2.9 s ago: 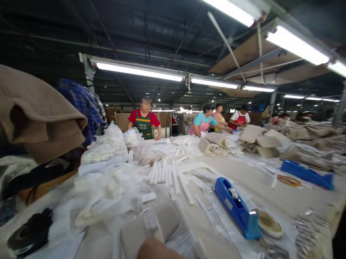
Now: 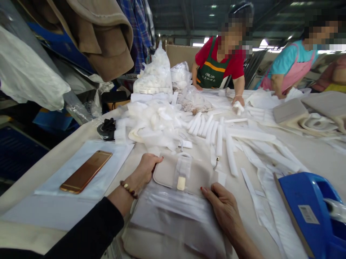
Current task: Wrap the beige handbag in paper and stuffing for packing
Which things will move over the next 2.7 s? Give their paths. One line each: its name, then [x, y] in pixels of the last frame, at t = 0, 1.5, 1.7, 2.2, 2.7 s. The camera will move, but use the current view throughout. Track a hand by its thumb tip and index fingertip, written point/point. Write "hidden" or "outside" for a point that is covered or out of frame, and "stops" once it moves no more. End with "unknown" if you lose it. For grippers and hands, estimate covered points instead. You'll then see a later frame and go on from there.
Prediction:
beige handbag: [176, 209] [180, 208] [181, 207] [177, 212] [176, 220]
translucent white wrapping sheet: [176, 214] [182, 224] [182, 222] [175, 220] [176, 223]
left hand: [166, 158]/[160, 162] [202, 190]/[204, 174] [203, 190]/[205, 173] [181, 172]/[183, 157] [159, 181]/[157, 159]
right hand: [205, 188]/[217, 200] [231, 182]/[227, 184] [213, 173]/[207, 169] [193, 175]/[194, 166] [191, 177]/[196, 165]

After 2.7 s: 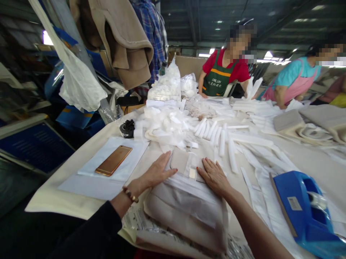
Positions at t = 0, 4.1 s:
beige handbag: [187, 200] [208, 213]
left hand: [174, 169]/[171, 153] [179, 186]/[172, 187]
right hand: [199, 168]/[203, 160] [255, 231]/[251, 216]

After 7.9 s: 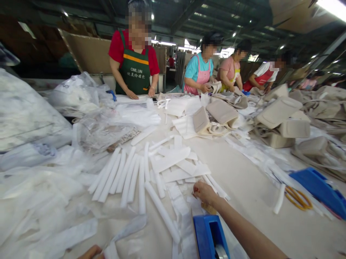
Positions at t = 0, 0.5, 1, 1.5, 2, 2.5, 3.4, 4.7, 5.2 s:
brown hang tag with string: [209, 207] [208, 201] [202, 186] [154, 217] [122, 232] [90, 256] [116, 237] outside outside
right hand: [192, 193]/[195, 193] [202, 180]/[206, 186] [208, 178]/[209, 181] [145, 228]/[151, 226] [100, 250]/[114, 241] outside [100, 249]/[114, 244] [106, 251]/outside outside

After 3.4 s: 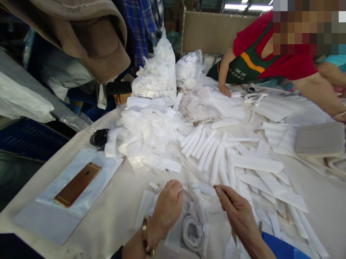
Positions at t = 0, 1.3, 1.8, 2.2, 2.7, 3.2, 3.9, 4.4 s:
beige handbag: [173, 250] [171, 242] [177, 245] [173, 245] [168, 250] [166, 251] [172, 246] [173, 246]
brown hang tag with string: [216, 189] [213, 213] [210, 208] [209, 205] [212, 204] [210, 202] [208, 198] [209, 201]
left hand: [179, 191]/[184, 192] [177, 191]/[182, 188] [177, 206]/[182, 207] unknown
right hand: [214, 189]/[211, 191] [194, 188]/[196, 196] [187, 200]/[189, 204] [190, 202]/[191, 206] [191, 202]/[191, 206] [190, 203]/[194, 204] [195, 193]/[192, 192] [201, 196]/[194, 194]

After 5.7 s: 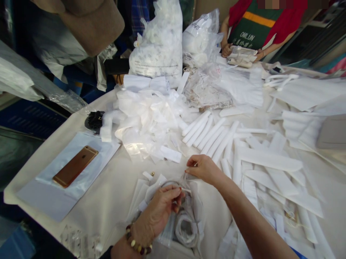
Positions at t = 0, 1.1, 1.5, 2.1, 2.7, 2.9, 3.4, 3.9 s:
beige handbag: [165, 249] [165, 249] [165, 249] [165, 249] [165, 249] [165, 249] [165, 249] outside
brown hang tag with string: [188, 176] [178, 197] [179, 201] [178, 204] [172, 231] [169, 237] [201, 231] [177, 197]
left hand: [183, 192]/[183, 196] [179, 202]/[177, 186] [177, 200]/[174, 207] [171, 209]/[173, 216] unknown
right hand: [186, 172]/[188, 170] [185, 200]/[178, 199] [180, 216]/[176, 207] [195, 183]/[195, 192] [190, 190]/[182, 191] [188, 194]/[179, 196] [188, 191]/[185, 185] [199, 256]/[200, 228]

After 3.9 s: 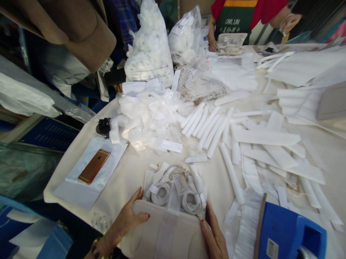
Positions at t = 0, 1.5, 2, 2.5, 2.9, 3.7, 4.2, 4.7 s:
beige handbag: [167, 232] [153, 204] [159, 215] [164, 224] [163, 230] [165, 233] stops
left hand: [149, 214]/[139, 190] [149, 176]/[156, 181] unknown

